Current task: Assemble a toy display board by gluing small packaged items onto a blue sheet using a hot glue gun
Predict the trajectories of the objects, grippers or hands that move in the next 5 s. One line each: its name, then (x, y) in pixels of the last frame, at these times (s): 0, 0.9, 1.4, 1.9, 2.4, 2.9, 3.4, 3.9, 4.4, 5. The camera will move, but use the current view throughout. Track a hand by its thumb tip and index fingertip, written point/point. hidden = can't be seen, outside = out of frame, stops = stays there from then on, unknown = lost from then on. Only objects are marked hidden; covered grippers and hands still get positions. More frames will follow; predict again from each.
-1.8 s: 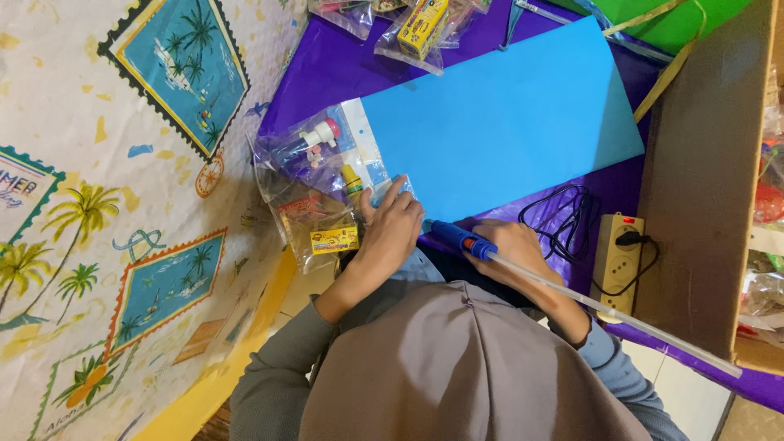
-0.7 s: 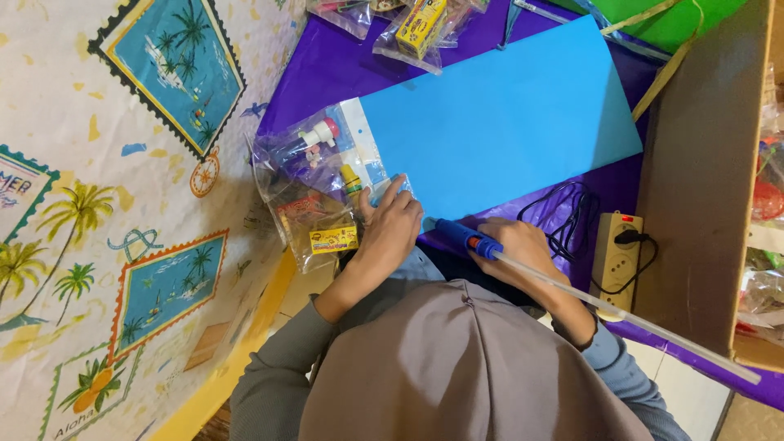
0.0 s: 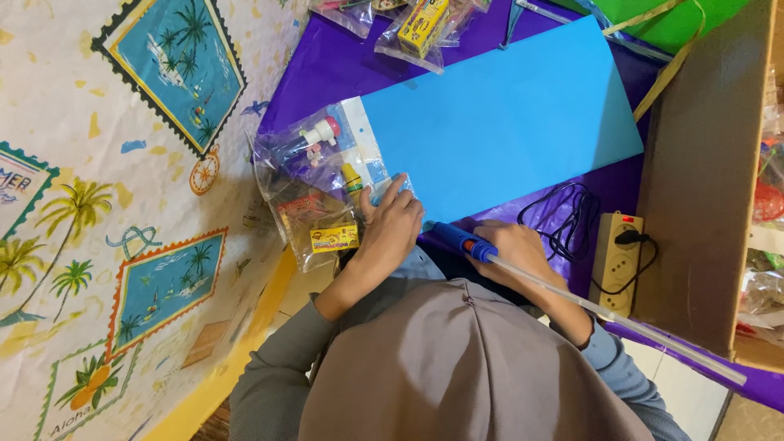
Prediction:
blue hot glue gun: (463, 241) (467, 259) (468, 260) (475, 245) (481, 229) (486, 234) (482, 248) (477, 250) (475, 254) (471, 259)
left hand: (423, 210)/(417, 217) (413, 230)/(421, 221) (411, 243)/(427, 229) (411, 241)/(428, 227) (413, 240)/(428, 226) (425, 235)/(426, 226) (430, 231)/(429, 230) (427, 232)/(428, 232) (429, 231)/(429, 231) (421, 240)/(425, 237)
right hand: (472, 256)/(484, 252) (480, 266)/(477, 251) (482, 270)/(475, 252) (471, 260)/(479, 255) (471, 247)/(478, 259) (475, 253)/(485, 263) (482, 264)/(491, 261) (476, 265)/(486, 259) (483, 265)/(496, 266) (487, 270)/(478, 250)

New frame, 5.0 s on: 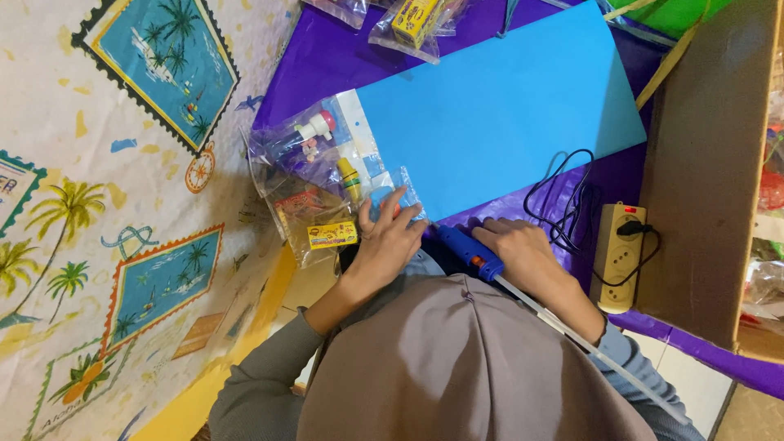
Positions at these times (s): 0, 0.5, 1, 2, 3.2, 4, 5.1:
blue hot glue gun: (468, 250) (473, 234) (480, 231) (461, 202) (439, 156) (436, 165) (483, 168)
left hand: (417, 231)/(421, 229) (413, 234)/(423, 224) (428, 220)/(425, 218) (427, 215)/(417, 210) (390, 166)/(387, 163) (389, 168)/(385, 162) (388, 187)/(390, 171)
right hand: (484, 261)/(475, 240) (477, 251)/(480, 239) (475, 250)/(482, 240) (451, 218)/(461, 212) (430, 173)/(438, 180) (433, 181)/(438, 176) (476, 192)/(482, 173)

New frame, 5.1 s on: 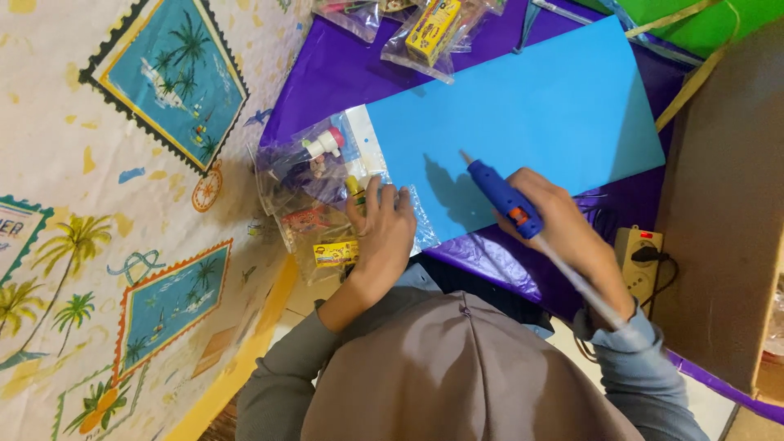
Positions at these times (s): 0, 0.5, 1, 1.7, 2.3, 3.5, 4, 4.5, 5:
blue hot glue gun: (502, 196) (520, 195) (519, 192) (527, 199) stops
left hand: (403, 211)/(405, 195) (394, 196)/(393, 182) (377, 205)/(375, 198) (436, 245)/(427, 232) (423, 237)/(423, 228) (427, 237)/(423, 221) (424, 232)/(424, 220) stops
right hand: (495, 222)/(502, 203) (569, 212)/(544, 191) (547, 229)/(524, 189) (436, 222)/(416, 202) (436, 231)/(417, 204) (430, 220)/(416, 199) (426, 212)/(409, 191) (434, 214)/(414, 192) (434, 213)/(417, 194)

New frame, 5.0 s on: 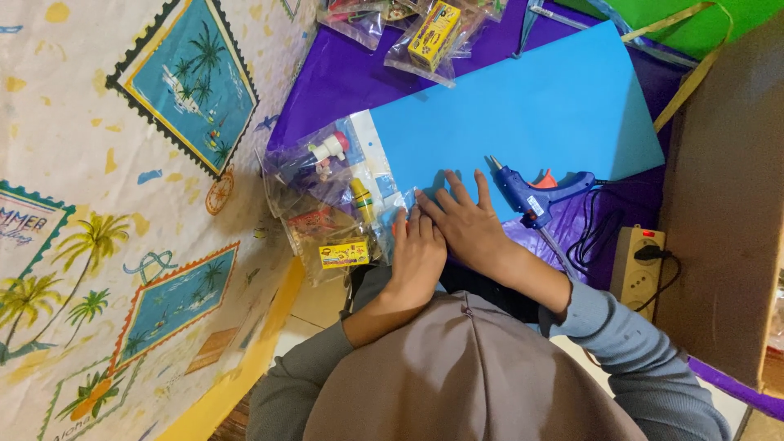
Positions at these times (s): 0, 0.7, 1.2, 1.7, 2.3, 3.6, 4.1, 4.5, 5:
left hand: (432, 230)/(429, 222) (452, 232)/(441, 219) (593, 249)/(582, 244) outside/(770, 296) outside outside outside outside outside
right hand: (439, 216)/(422, 198) (508, 262)/(491, 227) (637, 336)/(633, 291) outside (776, 302)/(759, 247) outside outside outside outside

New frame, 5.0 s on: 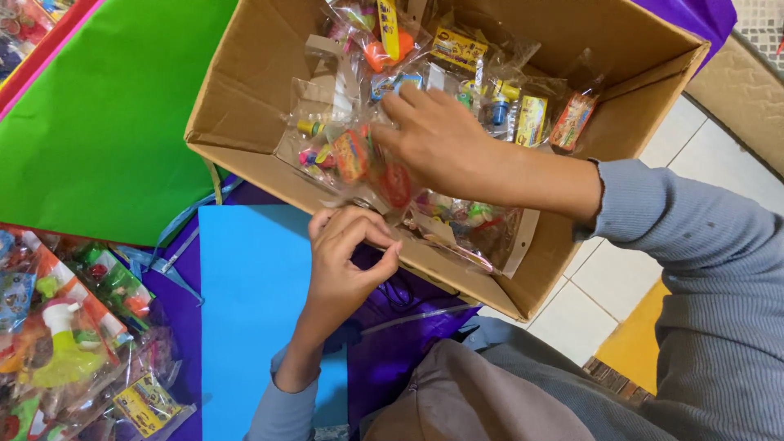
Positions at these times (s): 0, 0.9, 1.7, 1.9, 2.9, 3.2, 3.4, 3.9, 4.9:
red toy racket packet: (393, 181) (399, 158) (416, 142) stops
toy packet with orange-red label: (350, 156) (352, 165) (359, 173) (359, 173) (359, 173) (359, 173) (359, 173) (359, 173) hidden
left hand: (399, 243)/(382, 253) (403, 240)/(394, 244) (397, 241)/(401, 240) (397, 239)/(396, 244) (400, 239)/(393, 250) (398, 240)/(389, 251) (400, 241)/(392, 252) (369, 232)/(365, 236) (319, 234)/(329, 235)
right hand: (401, 152)/(388, 134) (428, 192)/(422, 187) (430, 145)/(398, 107) (457, 81)/(445, 41) (463, 173)/(477, 175) (463, 264)/(462, 264) (455, 243)/(461, 240) (452, 164)/(452, 163) (447, 208)/(452, 197)

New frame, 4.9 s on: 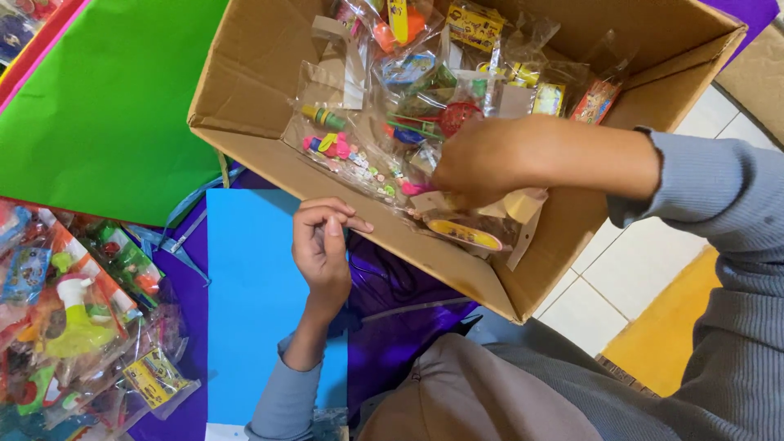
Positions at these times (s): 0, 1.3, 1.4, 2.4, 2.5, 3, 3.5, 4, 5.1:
yellow toy skateboard packet: (397, 17) (397, 17) (397, 17) (356, 101) (353, 123) (338, 226) (357, 412) outside outside
orange plastic toy packet: (396, 31) (396, 31) (396, 31) (360, 128) (361, 152) (370, 161) (370, 161) (370, 161) hidden
left hand: (328, 219)/(338, 220) (351, 211)/(356, 225) (354, 213)/(355, 225) (370, 213)/(361, 221) (365, 214)/(364, 226) (333, 263)/(343, 222) (357, 368)/(329, 325) outside/(323, 423) outside
right hand: (460, 197)/(466, 185) (430, 179)/(401, 162) (435, 191)/(399, 177) (389, 172)/(397, 158) (392, 192)/(407, 185) (372, 215)/(361, 210) (424, 430)/(386, 429) (357, 417)/(322, 393) (308, 405)/(300, 405)

